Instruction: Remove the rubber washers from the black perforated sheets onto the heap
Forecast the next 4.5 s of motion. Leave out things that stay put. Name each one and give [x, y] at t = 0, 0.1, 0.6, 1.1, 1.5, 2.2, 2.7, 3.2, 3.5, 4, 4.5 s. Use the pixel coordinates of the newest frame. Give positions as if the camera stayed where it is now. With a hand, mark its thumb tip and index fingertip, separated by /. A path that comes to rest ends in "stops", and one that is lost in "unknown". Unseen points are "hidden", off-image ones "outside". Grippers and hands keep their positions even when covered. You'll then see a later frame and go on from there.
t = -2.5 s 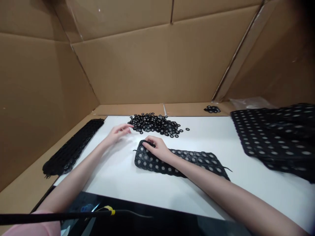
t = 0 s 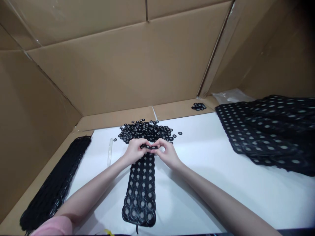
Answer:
left hand: [148, 149]/[150, 148] [148, 148]/[150, 148] [151, 147]/[152, 143] [150, 143]/[154, 143] [150, 145]/[155, 144] [147, 142]/[151, 148] [150, 142]/[152, 145] [150, 147]/[152, 148] [150, 146]/[152, 148] [146, 151]/[146, 153] [149, 151]/[152, 144]
right hand: [152, 150]/[153, 147] [152, 150]/[153, 147] [152, 148]/[153, 147] [150, 148]/[152, 148] [150, 148]/[156, 155] [149, 148]/[155, 156] [150, 147]/[156, 154] [151, 148]/[153, 153] [150, 150]/[151, 153] [148, 152]/[151, 155] [149, 150]/[147, 148]

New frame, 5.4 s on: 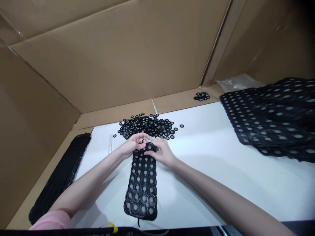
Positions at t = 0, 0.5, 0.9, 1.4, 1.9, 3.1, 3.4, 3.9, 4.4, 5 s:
folded black perforated rubber sheet: [142, 180] [143, 180] [142, 179] [143, 179] [143, 179] [143, 178] [143, 177] [143, 178] [163, 174] [163, 175]
left hand: [148, 146]/[149, 140] [148, 147]/[146, 142] [148, 146]/[148, 139] [149, 146]/[150, 141] [149, 148]/[149, 142] [138, 124]/[141, 129] [139, 123]/[140, 122] [148, 141]/[144, 142] [165, 141]/[163, 147] [166, 147]/[161, 150]
right hand: [143, 152]/[148, 151] [143, 153]/[146, 151] [143, 151]/[146, 150] [143, 151]/[145, 149] [143, 152]/[144, 149] [145, 150]/[148, 152] [149, 144]/[149, 144] [142, 147]/[146, 145] [169, 143]/[167, 147] [172, 150]/[171, 150]

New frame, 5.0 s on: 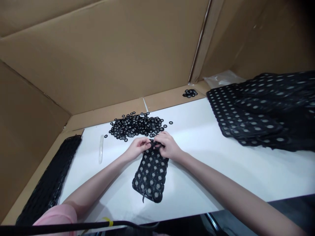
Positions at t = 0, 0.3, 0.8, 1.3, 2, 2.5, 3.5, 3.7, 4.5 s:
left hand: [153, 144]/[149, 147] [151, 144]/[149, 149] [151, 147]/[148, 146] [150, 149]/[146, 151] [149, 148]/[144, 150] [150, 147]/[153, 138] [143, 123]/[146, 120] [155, 138]/[152, 136] [148, 144]/[148, 142]
right hand: [161, 147]/[159, 147] [159, 145]/[158, 146] [149, 150]/[155, 145] [149, 149]/[155, 149] [151, 147]/[155, 147] [151, 143]/[154, 141] [157, 132]/[159, 130] [154, 136]/[157, 133] [152, 141]/[158, 142]

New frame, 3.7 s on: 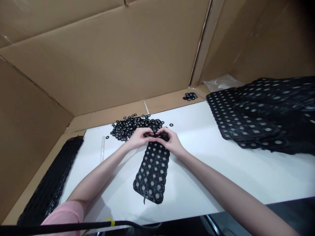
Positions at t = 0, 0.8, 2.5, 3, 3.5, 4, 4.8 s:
left hand: [156, 139]/[153, 138] [150, 145]/[149, 144] [131, 116]/[135, 120] [155, 133]/[156, 130] [155, 135]/[152, 136] [154, 142]/[147, 143] [151, 128]/[153, 132]
right hand: [155, 138]/[158, 135] [153, 143]/[159, 144] [152, 139]/[154, 140] [152, 138]/[155, 142] [150, 139]/[153, 144] [153, 143]/[153, 147] [149, 141]/[159, 145]

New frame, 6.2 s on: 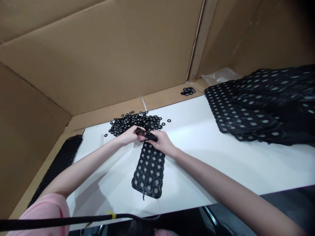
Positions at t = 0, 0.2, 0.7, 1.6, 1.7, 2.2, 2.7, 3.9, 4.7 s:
left hand: [144, 139]/[144, 139] [145, 143]/[145, 142] [149, 132]/[142, 123] [158, 137]/[157, 129] [160, 137]/[157, 132] [153, 137]/[151, 137] [151, 140]/[149, 141] [135, 110]/[135, 111] [151, 134]/[148, 130]
right hand: [146, 140]/[149, 141] [148, 140]/[148, 142] [147, 139]/[150, 137] [147, 140]/[151, 138] [147, 140]/[151, 139] [148, 139]/[151, 142] [153, 141]/[150, 142] [148, 136]/[149, 137] [148, 139]/[150, 131]

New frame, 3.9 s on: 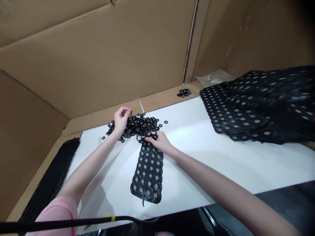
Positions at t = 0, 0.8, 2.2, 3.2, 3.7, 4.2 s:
folded black perforated rubber sheet: [148, 168] [149, 167] [149, 166] [149, 166] [151, 161] [151, 161]
left hand: [132, 112]/[132, 113] [148, 136]/[146, 132] [147, 137]/[143, 124] [143, 130]/[143, 123] [148, 132]/[149, 130] [146, 138]/[148, 137]

